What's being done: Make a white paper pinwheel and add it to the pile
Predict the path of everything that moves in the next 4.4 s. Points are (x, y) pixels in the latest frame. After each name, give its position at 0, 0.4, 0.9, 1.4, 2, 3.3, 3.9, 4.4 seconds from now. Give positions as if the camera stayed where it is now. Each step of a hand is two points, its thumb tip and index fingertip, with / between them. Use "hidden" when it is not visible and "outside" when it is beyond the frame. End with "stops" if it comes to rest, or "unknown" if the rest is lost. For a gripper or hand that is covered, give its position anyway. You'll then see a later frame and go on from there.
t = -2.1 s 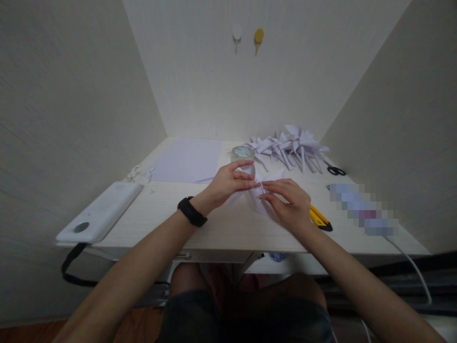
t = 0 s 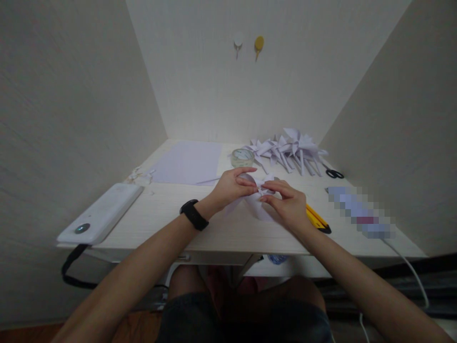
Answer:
left hand: (259, 191)/(257, 170) (258, 191)/(257, 169) (258, 191)/(257, 171) (256, 194)/(259, 174) (256, 194)/(258, 177) (261, 195)/(257, 175) (265, 193)/(255, 174) (267, 199)/(262, 169)

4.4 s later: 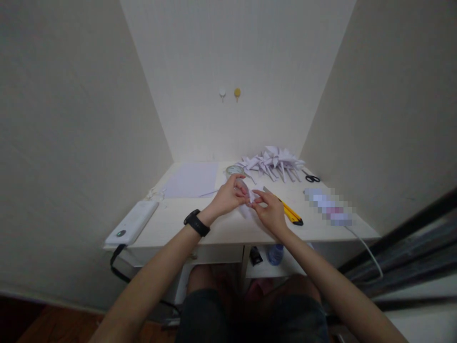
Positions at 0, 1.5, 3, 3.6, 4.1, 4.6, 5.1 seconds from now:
white paper pinwheel head: (251, 200) (241, 192) (238, 207) (235, 202) (235, 198) stops
left hand: (250, 202)/(245, 181) (238, 187)/(244, 179) (236, 202)/(238, 198) (229, 195)/(235, 193) (232, 192)/(234, 187) (233, 191)/(235, 183) (233, 191)/(236, 182)
right hand: (250, 202)/(251, 191) (238, 202)/(246, 202) (236, 211)/(241, 212) (235, 203)/(238, 200) (234, 200)/(237, 199) (234, 199)/(236, 197) (235, 196)/(237, 195)

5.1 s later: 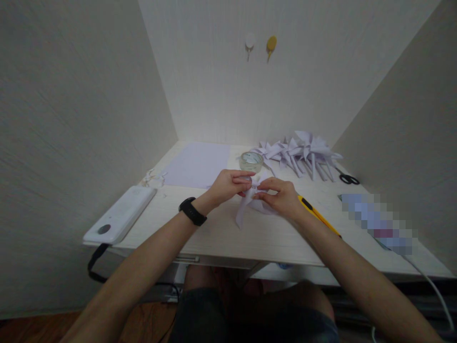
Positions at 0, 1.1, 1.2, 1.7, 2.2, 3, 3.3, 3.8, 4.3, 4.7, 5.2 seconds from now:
white paper pinwheel head: (253, 193) (253, 192) (253, 192) (253, 193) (254, 194) (254, 194) (254, 194) (254, 192) (254, 192) (253, 188) (261, 173)
left hand: (251, 187)/(255, 175) (252, 184)/(252, 171) (251, 184)/(251, 171) (252, 184)/(253, 177) (255, 188)/(257, 180) (258, 196)/(258, 178) (258, 196)/(257, 178) (257, 194)/(255, 178) (256, 191)/(257, 178) (237, 172)/(236, 177) (264, 185)/(267, 180)
right hand: (252, 194)/(255, 192) (255, 189)/(258, 187) (255, 190)/(258, 187) (253, 192)/(257, 189) (253, 191)/(259, 187) (253, 190)/(257, 185) (252, 189)/(256, 185) (257, 186)/(254, 189) (258, 187)/(256, 189) (262, 180)/(263, 184) (275, 171)/(275, 174)

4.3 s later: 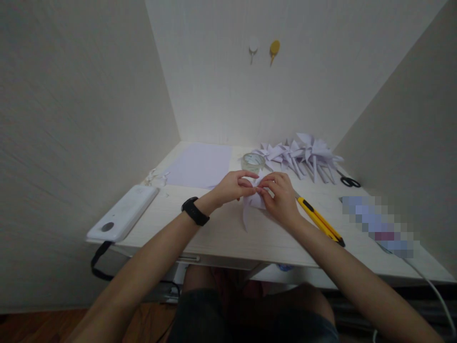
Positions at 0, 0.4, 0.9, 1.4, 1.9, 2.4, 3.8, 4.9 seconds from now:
white paper pinwheel head: (256, 192) (255, 189) (263, 174) (259, 170) (260, 170) stops
left hand: (258, 192)/(258, 179) (240, 173)/(238, 177) (266, 186)/(269, 181) (256, 180)/(259, 176) (257, 177)/(260, 176) (255, 173)/(259, 179) (256, 174)/(262, 179) (264, 187)/(260, 184)
right hand: (260, 187)/(258, 190) (264, 181)/(265, 185) (277, 172)/(277, 175) (271, 176)/(270, 176) (269, 176)/(267, 178) (270, 178)/(267, 181) (271, 179)/(268, 183) (266, 183)/(265, 186)

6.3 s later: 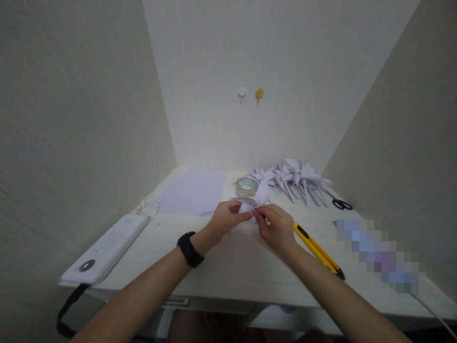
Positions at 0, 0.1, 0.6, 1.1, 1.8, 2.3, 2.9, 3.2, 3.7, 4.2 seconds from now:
white paper pinwheel head: (255, 203) (255, 204) (255, 202) (256, 207) (257, 208) (258, 208) (277, 193) (276, 195) (275, 206) (257, 211)
rolled white paper stick: (208, 213) (208, 213) (208, 213) (208, 213) (208, 213) (208, 213) (231, 208) (239, 206) (241, 202) hidden
left hand: (257, 216)/(252, 211) (257, 216)/(253, 209) (253, 209)/(248, 207) (255, 216)/(252, 209) (255, 212)/(247, 214) (256, 215)/(252, 208) (233, 194)/(235, 191) (234, 203)/(232, 205) (238, 204)/(239, 203) (254, 206)/(258, 201)
right hand: (258, 212)/(254, 216) (257, 213)/(254, 216) (257, 207)/(262, 193) (253, 217)/(253, 211) (252, 218)/(253, 210) (252, 218)/(252, 206) (275, 202)/(275, 187) (278, 202)/(278, 189) (267, 215)/(268, 202) (259, 212)/(259, 209)

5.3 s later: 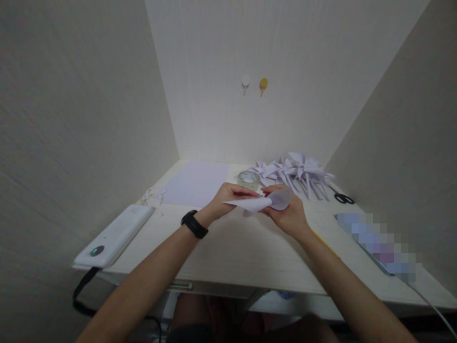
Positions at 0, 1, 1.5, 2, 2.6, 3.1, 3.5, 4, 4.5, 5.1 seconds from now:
white paper pinwheel head: (261, 202) (259, 208) (260, 212) (267, 192) (267, 203) (265, 201) (265, 200) (272, 190) (276, 191) (263, 172)
rolled white paper stick: hidden (241, 195) (240, 197) (240, 208) (240, 224) (239, 228) (236, 225) (258, 200) (261, 198) (253, 200)
right hand: (257, 206)/(261, 194) (258, 209)/(260, 205) (263, 208)/(260, 207) (273, 193)/(286, 183) (271, 202)/(263, 199) (271, 205)/(263, 203) (269, 206)/(261, 205) (278, 195)/(273, 194) (280, 196)/(276, 191) (278, 186)/(276, 183)

